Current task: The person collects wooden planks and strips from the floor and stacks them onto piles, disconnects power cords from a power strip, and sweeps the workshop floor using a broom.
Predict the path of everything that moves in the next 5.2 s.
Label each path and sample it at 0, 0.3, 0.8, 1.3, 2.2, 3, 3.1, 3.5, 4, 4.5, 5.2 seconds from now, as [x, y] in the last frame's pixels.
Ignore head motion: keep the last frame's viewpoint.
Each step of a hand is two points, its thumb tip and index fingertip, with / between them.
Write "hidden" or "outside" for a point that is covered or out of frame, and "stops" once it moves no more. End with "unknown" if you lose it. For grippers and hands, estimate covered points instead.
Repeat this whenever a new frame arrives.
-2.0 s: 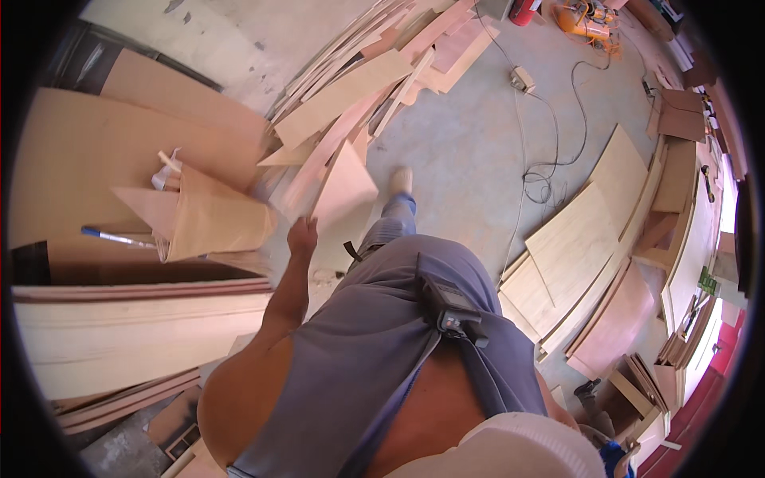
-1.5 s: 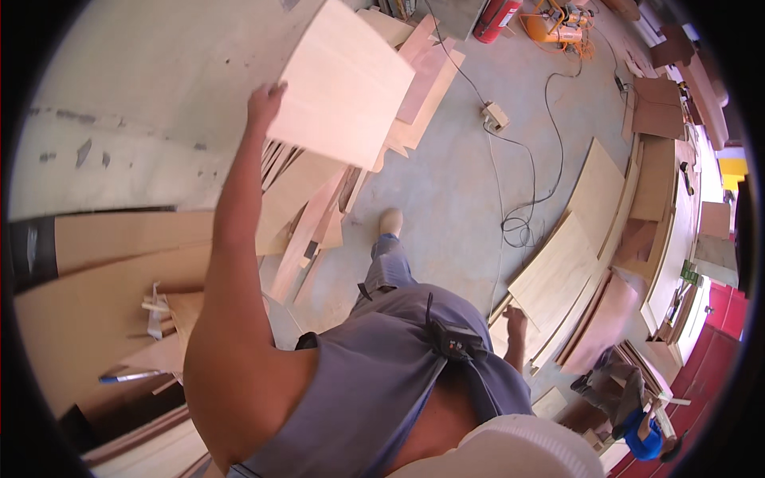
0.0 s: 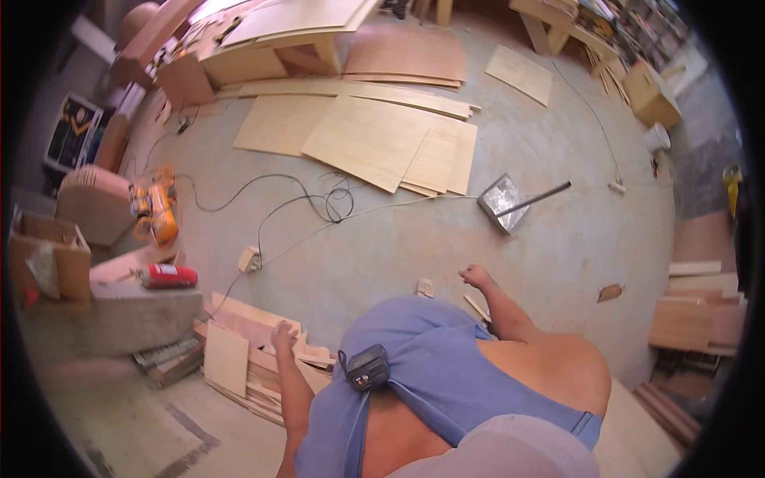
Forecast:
left hand: [284, 321]/[284, 320] [341, 290]/[340, 291] [417, 187]/[412, 190] [508, 165]/[500, 167] [558, 141]/[550, 143] [584, 105]/[582, 109] [588, 105]/[585, 108] [598, 91]/[595, 94] [617, 54]/[614, 56] [623, 72]/[621, 75] [624, 73]/[619, 74]
right hand: [459, 272]/[465, 275] [501, 284]/[501, 289] [517, 293]/[514, 301] [520, 329]/[518, 333] [610, 255]/[607, 259] [639, 154]/[638, 158] [642, 146]/[641, 149] [646, 112]/[646, 117] [648, 122]/[649, 124] [648, 100]/[646, 103] [639, 100]/[638, 103]

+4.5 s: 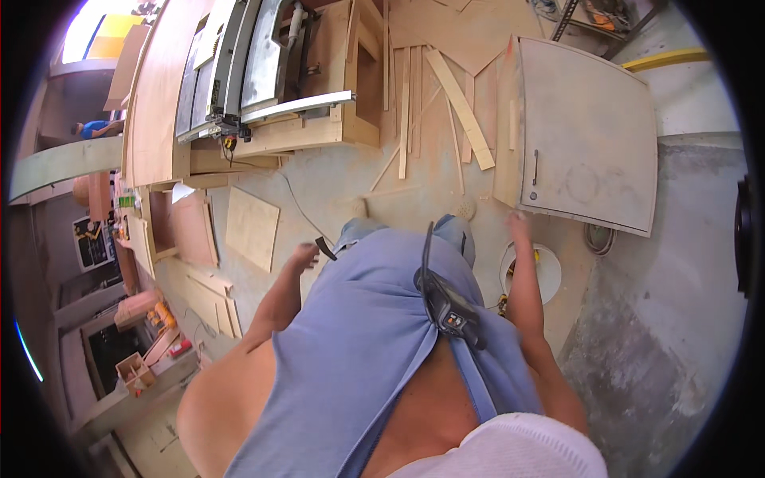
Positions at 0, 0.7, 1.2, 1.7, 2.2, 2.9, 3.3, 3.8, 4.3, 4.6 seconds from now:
bundle of pale plywood strips: [463, 108] [463, 108] [463, 108] [463, 108] [463, 108] [463, 108] [433, 122] [430, 126] [424, 114] [432, 123]
long narrow pale wood strip: [404, 114] [404, 114] [404, 114] [404, 114] [404, 114] [405, 114] [421, 124] [421, 111] [413, 98] [418, 98]
reddish wood strip: [467, 125] [467, 125] [467, 125] [467, 125] [467, 125] [448, 110] [449, 116] [442, 117] [433, 116] [445, 135]
left hand: [318, 245]/[318, 249] [380, 189]/[374, 188] [413, 144]/[403, 143] [404, 146]/[394, 145] [386, 126]/[374, 125] [412, 118]/[395, 117] [427, 117]/[417, 125] [433, 118]/[435, 126] [422, 121]/[417, 130] [428, 140]/[427, 150]
right hand: [505, 212]/[504, 215] [469, 215]/[468, 221] [464, 159]/[475, 162] [470, 141]/[484, 145] [467, 138]/[472, 144] [444, 128]/[453, 133] [446, 121]/[453, 132] [441, 119]/[444, 128] [427, 124]/[424, 129] [436, 152]/[433, 156]

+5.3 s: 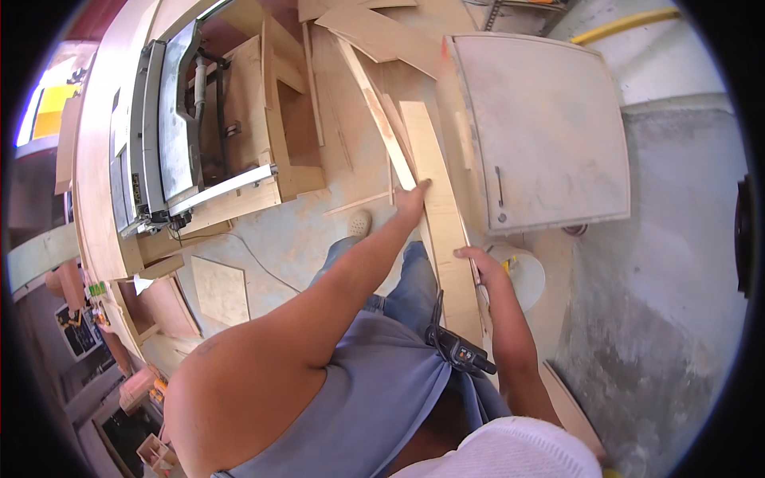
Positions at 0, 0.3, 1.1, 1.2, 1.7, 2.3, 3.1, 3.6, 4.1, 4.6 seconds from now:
bundle of pale plywood strips: [439, 209] [408, 213] [492, 456] [508, 467] [243, 448] [120, 462] outside outside outside outside
long narrow pale wood strip: [382, 119] [358, 145] [384, 339] [413, 384] [50, 255] hidden outside outside outside outside
reddish wood strip: [469, 245] [449, 153] [551, 469] [573, 468] [618, 192] [47, 265] [172, 474] [175, 404] [236, 426] [263, 440]
left hand: [420, 179]/[405, 181] [423, 168]/[457, 162] [466, 369]/[572, 332] [488, 386]/[596, 342] [290, 425]/[344, 319] [146, 457]/[120, 413] outside outside outside outside
right hand: [454, 250]/[444, 251] [475, 283]/[499, 259] outside outside [418, 391]/[457, 385] [232, 392]/[200, 369] outside/[226, 477] [194, 405]/[185, 395] [229, 427]/[220, 419] [260, 449]/[252, 442]

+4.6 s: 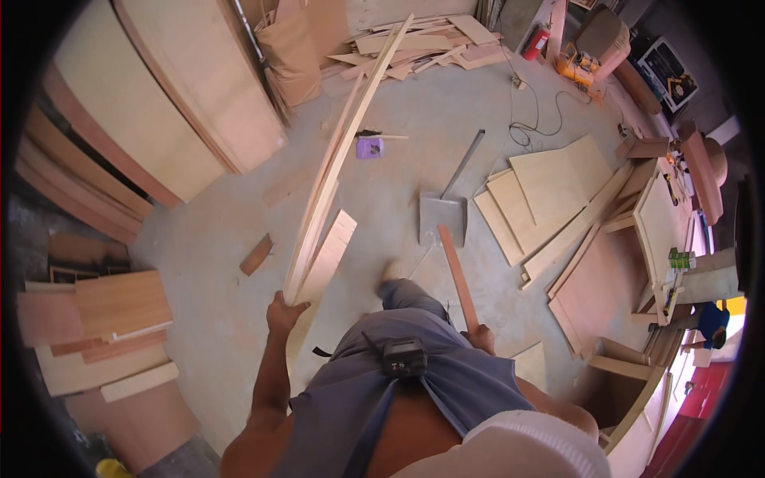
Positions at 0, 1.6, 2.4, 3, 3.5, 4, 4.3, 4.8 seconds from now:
bundle of pale plywood strips: [314, 275] [396, 32] [418, 29] [406, 10] [413, 1] outside stops
long narrow pale wood strip: [343, 149] [424, 4] [442, 17] [422, 3] outside outside outside [442, 6]
reddish wood strip: [458, 277] [464, 16] hidden hidden hidden hidden hidden hidden
left hand: [308, 305]/[286, 298] [411, 21]/[397, 14] [425, 14]/[414, 9] outside outside outside outside outside
right hand: [462, 333]/[476, 332] [465, 12]/[471, 22] outside/[470, 2] outside outside outside outside [477, 2]/[479, 0]

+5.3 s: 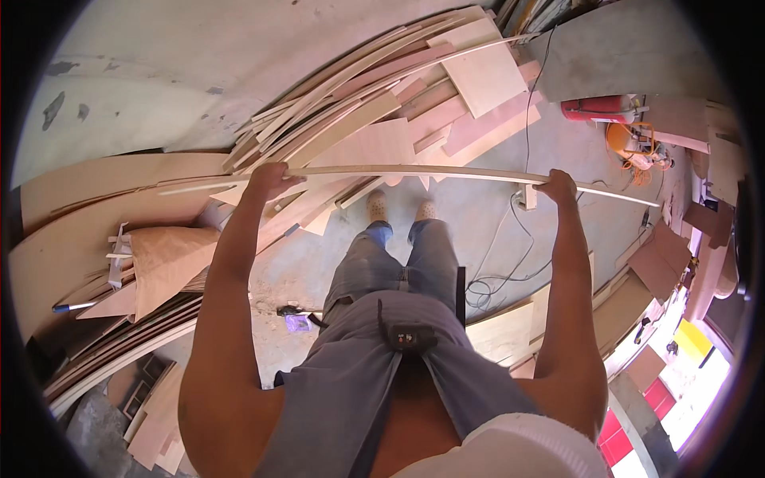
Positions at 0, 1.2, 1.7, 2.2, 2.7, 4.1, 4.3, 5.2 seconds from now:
long narrow pale wood strip: [412, 171] [523, 62] [482, 92] [427, 119] [383, 57] hidden hidden hidden
left hand: [304, 182]/[282, 179] outside [486, 106]/[471, 77] [364, 200]/[359, 156] [309, 81]/[272, 49] [418, 379]/[424, 372] [434, 368]/[440, 362] [379, 411]/[394, 407]
right hand: [535, 189]/[549, 181] [484, 69]/[455, 56] [458, 99]/[438, 80] [439, 104]/[419, 103] [416, 83]/[430, 76] [326, 253]/[325, 242] [314, 269]/[311, 257] [274, 348]/[272, 343]

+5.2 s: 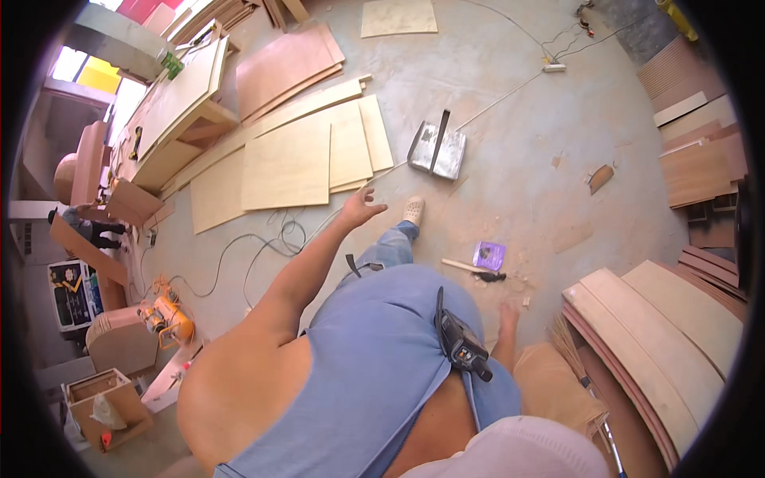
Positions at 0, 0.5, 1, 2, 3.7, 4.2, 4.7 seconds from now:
long-handled metal dustpan: [438, 151] [438, 143] [439, 116] [468, 86] [593, 158] hidden hidden
broom with silver and blue handle: [607, 433] [607, 433] [607, 433] [607, 433] [556, 437] [651, 401] [717, 315]
left hand: [388, 207]/[372, 190] [461, 136]/[450, 125] [445, 44]/[444, 49] [482, 73]/[476, 79] [614, 169]/[606, 162] [641, 214]/[638, 206] [702, 287]/[702, 287]
right hand: [503, 304]/[505, 303] [493, 295]/[490, 304] [511, 270]/[509, 278] [567, 223]/[561, 231] [567, 466]/[567, 467] [656, 433]/[646, 429] unknown

